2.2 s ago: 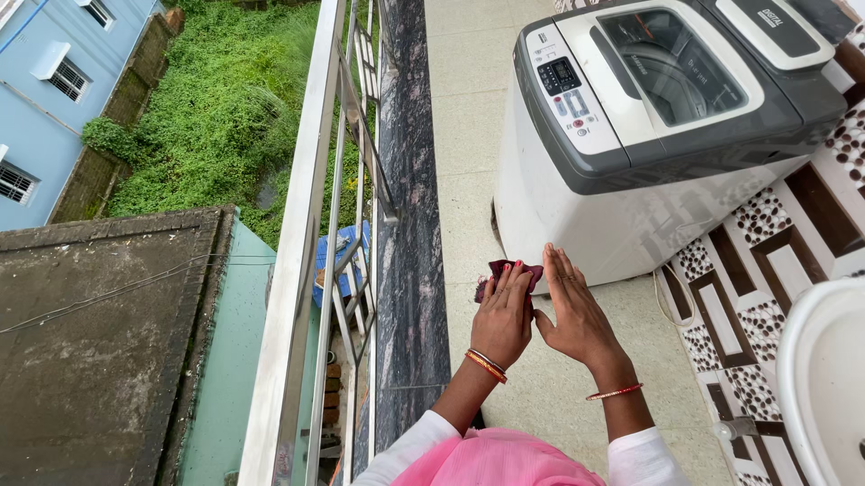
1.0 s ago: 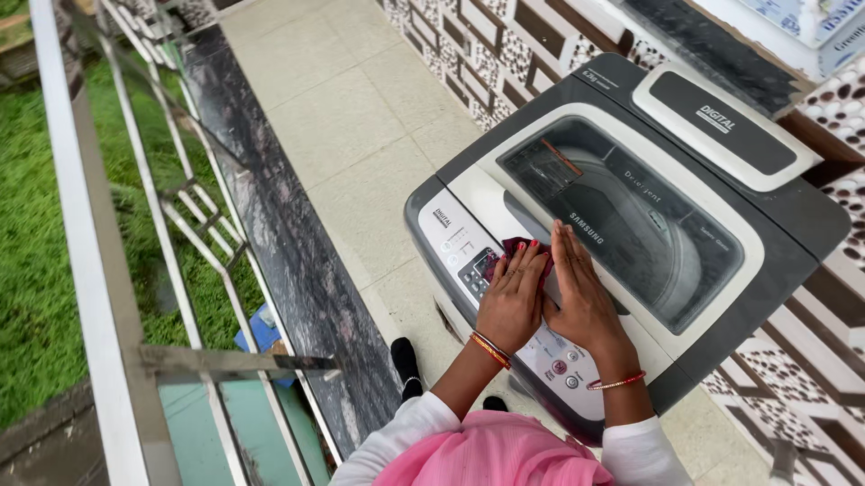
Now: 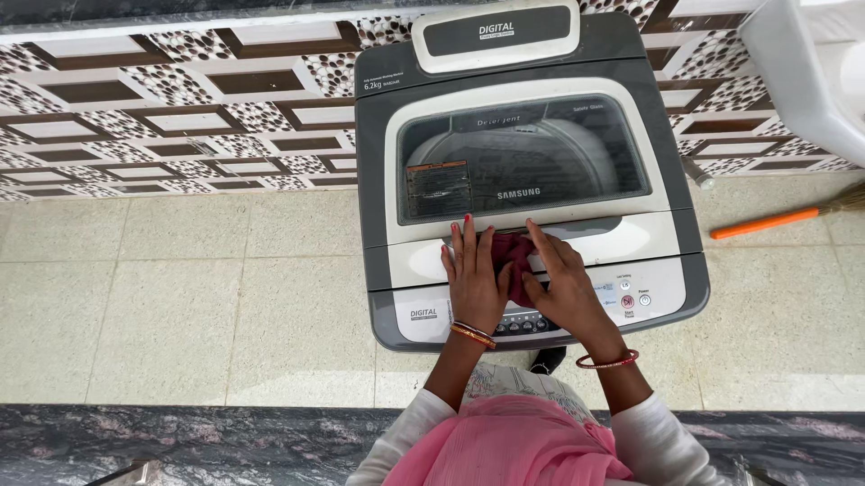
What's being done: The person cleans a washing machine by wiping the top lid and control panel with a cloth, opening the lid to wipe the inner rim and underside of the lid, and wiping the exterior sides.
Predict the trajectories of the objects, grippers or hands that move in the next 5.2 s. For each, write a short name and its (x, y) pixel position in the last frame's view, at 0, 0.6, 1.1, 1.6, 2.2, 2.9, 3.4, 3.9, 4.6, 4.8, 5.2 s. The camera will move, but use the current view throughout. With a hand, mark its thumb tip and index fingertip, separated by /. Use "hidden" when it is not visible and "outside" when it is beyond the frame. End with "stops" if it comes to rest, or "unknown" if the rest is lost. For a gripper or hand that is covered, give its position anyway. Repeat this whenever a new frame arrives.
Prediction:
maroon cloth: (508, 263) (572, 269) (564, 243) (539, 245) (442, 277) (449, 293) (608, 267) (644, 233) (518, 242) (463, 243) (411, 236)
left hand: (509, 262)/(488, 229) (555, 257)/(544, 249) (561, 241)/(544, 210) (557, 263)/(537, 226) (458, 288)/(428, 254) (467, 307)/(440, 270) (623, 297)/(613, 254) (675, 259)/(670, 220) (525, 269)/(521, 230) (473, 268)/(459, 227) (419, 255)/(404, 222)
right hand: (528, 275)/(531, 219) (610, 262)/(596, 251) (610, 223)/(626, 175) (565, 263)/(564, 222) (464, 292)/(462, 250) (472, 313)/(465, 278) (638, 290)/(640, 254) (689, 253)/(691, 217) (530, 267)/(538, 226) (476, 268)/(471, 226) (426, 254)/(410, 221)

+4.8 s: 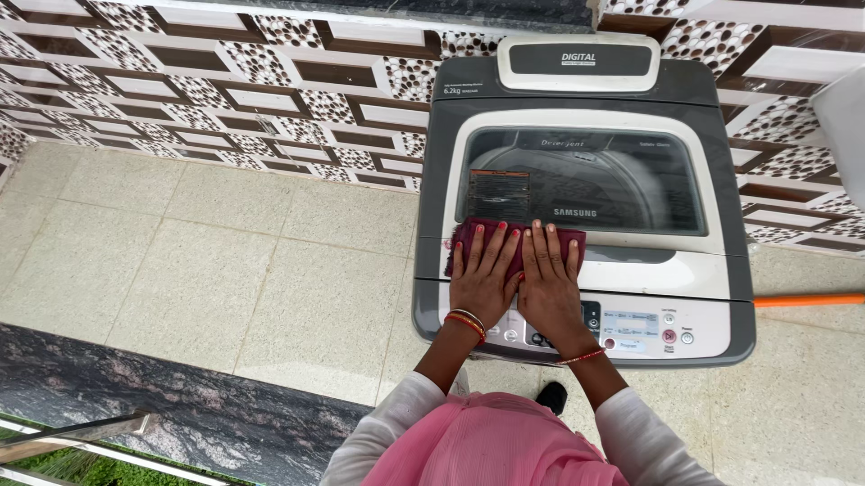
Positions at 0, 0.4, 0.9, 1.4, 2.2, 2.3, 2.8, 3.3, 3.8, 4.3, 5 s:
maroon cloth: (516, 248) (465, 234) (533, 247) (686, 248) (678, 198) (676, 183) (667, 132) (652, 89) (658, 128) (635, 82) (554, 76)
left hand: (521, 275)/(515, 233) (469, 253)/(460, 220) (545, 258)/(531, 229) (700, 267)/(685, 232) (682, 229)/(675, 196) (678, 216)/(674, 183) (673, 157)/(666, 121) (671, 123)/(659, 89) (644, 159)/(653, 129) (621, 109)/(637, 81) (548, 88)/(550, 60)
right hand: (525, 276)/(529, 233) (477, 252)/(468, 218) (561, 260)/(559, 244) (725, 269)/(716, 250) (702, 234)/(704, 193) (698, 216)/(700, 177) (684, 149)/(682, 115) (662, 99)/(652, 70) (673, 140)/(670, 110) (667, 94)/(663, 57) (564, 91)/(560, 52)

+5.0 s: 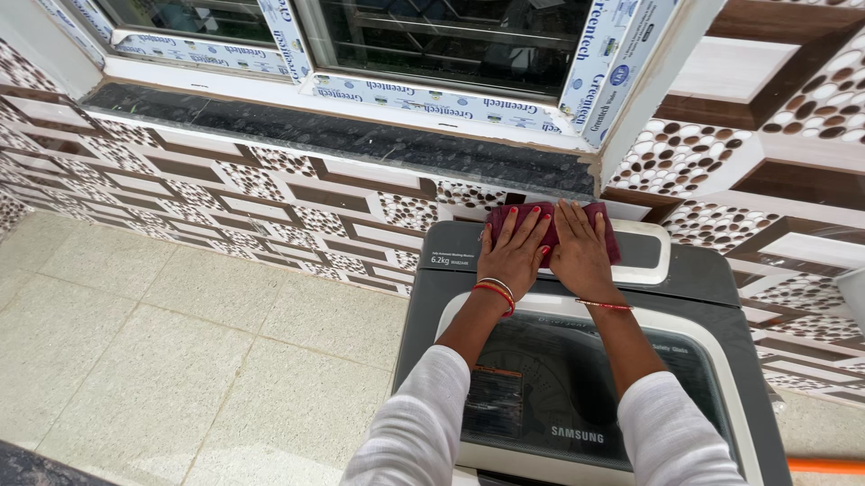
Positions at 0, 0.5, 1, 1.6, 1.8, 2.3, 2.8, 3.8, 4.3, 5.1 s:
maroon cloth: (551, 232) (477, 238) (453, 265) (592, 297) (644, 316) (636, 334) (507, 313) (512, 405) (647, 427) (660, 360)
left hand: (545, 247)/(548, 218) (457, 260)/(456, 230) (444, 290)/(427, 263) (594, 330)/(587, 285) (644, 346)/(639, 304) (636, 370)/(637, 330) (505, 344)/(504, 305) (516, 442)/(512, 408) outside/(644, 428) (668, 396)/(661, 350)
right hand: (562, 246)/(559, 207) (473, 257)/(464, 220) (465, 288)/(456, 249) (609, 320)/(612, 282) (656, 337)/(664, 298) (645, 363)/(650, 325) (519, 340)/(520, 300) (544, 438)/(521, 405) (685, 462)/(657, 423) (691, 393)/(679, 348)

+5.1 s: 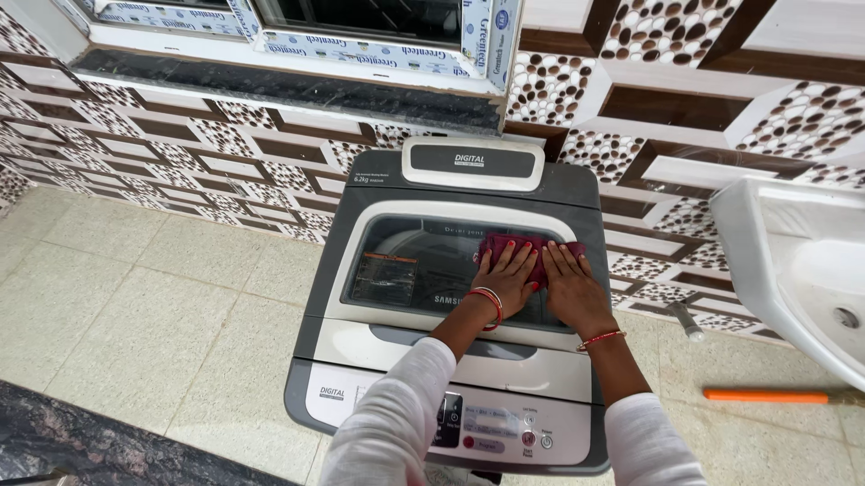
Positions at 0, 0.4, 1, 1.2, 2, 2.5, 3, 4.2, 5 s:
maroon cloth: (532, 259) (519, 241) (404, 237) (387, 262) (495, 304) (572, 320) (566, 285) (546, 185) (569, 282)
left hand: (535, 285)/(536, 253) (521, 264)/(521, 233) (397, 258)/(400, 231) (381, 286)/(382, 259) (495, 339)/(495, 315) (576, 350)/(571, 319) (573, 316)/(573, 285) (563, 210)/(552, 182) (565, 327)/(565, 293)
right hand: (555, 283)/(547, 249) (536, 267)/(535, 233) (419, 261)/(408, 231) (412, 282)/(391, 257) (534, 328)/(508, 320) (605, 354)/(599, 330) (583, 313)/(585, 280) (562, 195)/(551, 168) (577, 302)/(573, 274)

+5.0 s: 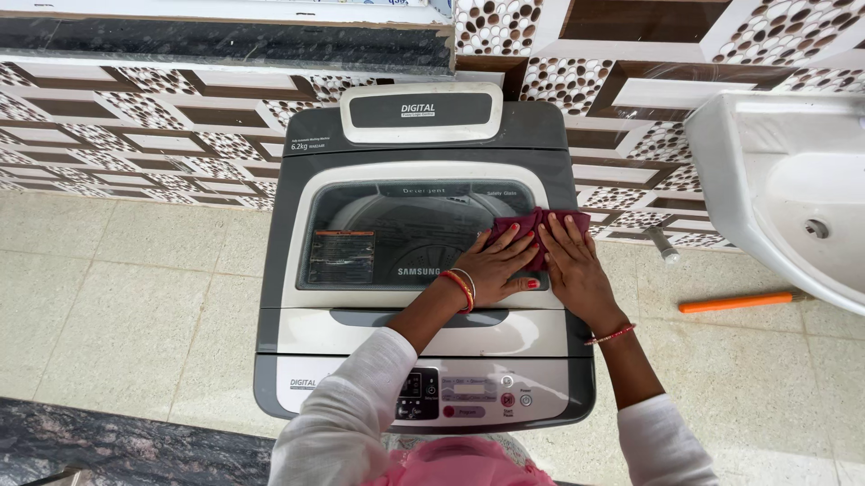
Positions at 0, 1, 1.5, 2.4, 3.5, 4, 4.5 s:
maroon cloth: (538, 238) (323, 274) (289, 266) (310, 245) (346, 129) (305, 209) (278, 317)
left hand: (537, 286)/(536, 248) (313, 322)/(323, 286) (290, 305)/(282, 273) (313, 268)/(292, 238) (343, 145)/(335, 120) (316, 243)/(296, 203) (292, 346)/(269, 313)
right hand: (548, 258)/(541, 228) (353, 288)/(334, 273) (316, 288)/(291, 258) (320, 274)/(309, 238) (341, 147)/(339, 119) (307, 232)/(304, 202) (291, 346)/(277, 318)

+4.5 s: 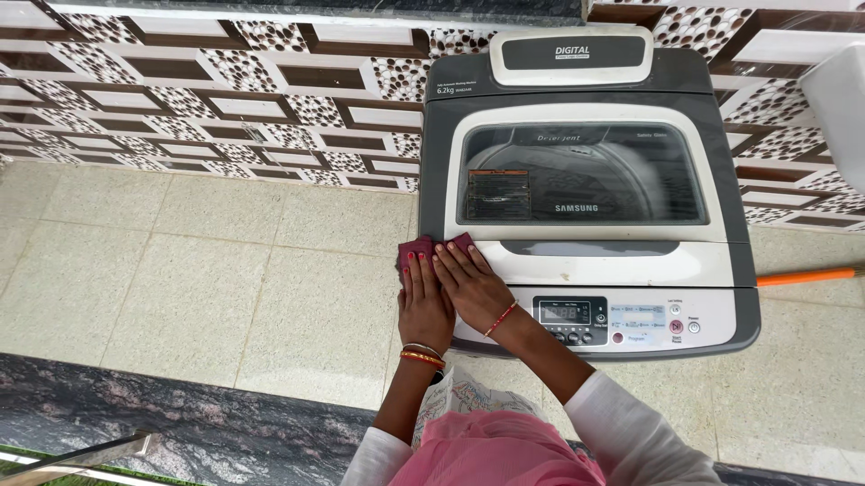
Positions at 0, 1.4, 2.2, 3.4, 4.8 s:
maroon cloth: (435, 258) (634, 310) (596, 312) (509, 247) (720, 308)
left hand: (445, 288)/(422, 255) (639, 369)/(626, 315) (579, 335)/(582, 298) (507, 269)/(494, 231) (732, 344)/(747, 308)
right hand: (451, 286)/(437, 258) (654, 347)/(658, 308) (595, 327)/(605, 290) (513, 269)/(508, 231) (750, 334)/(771, 308)

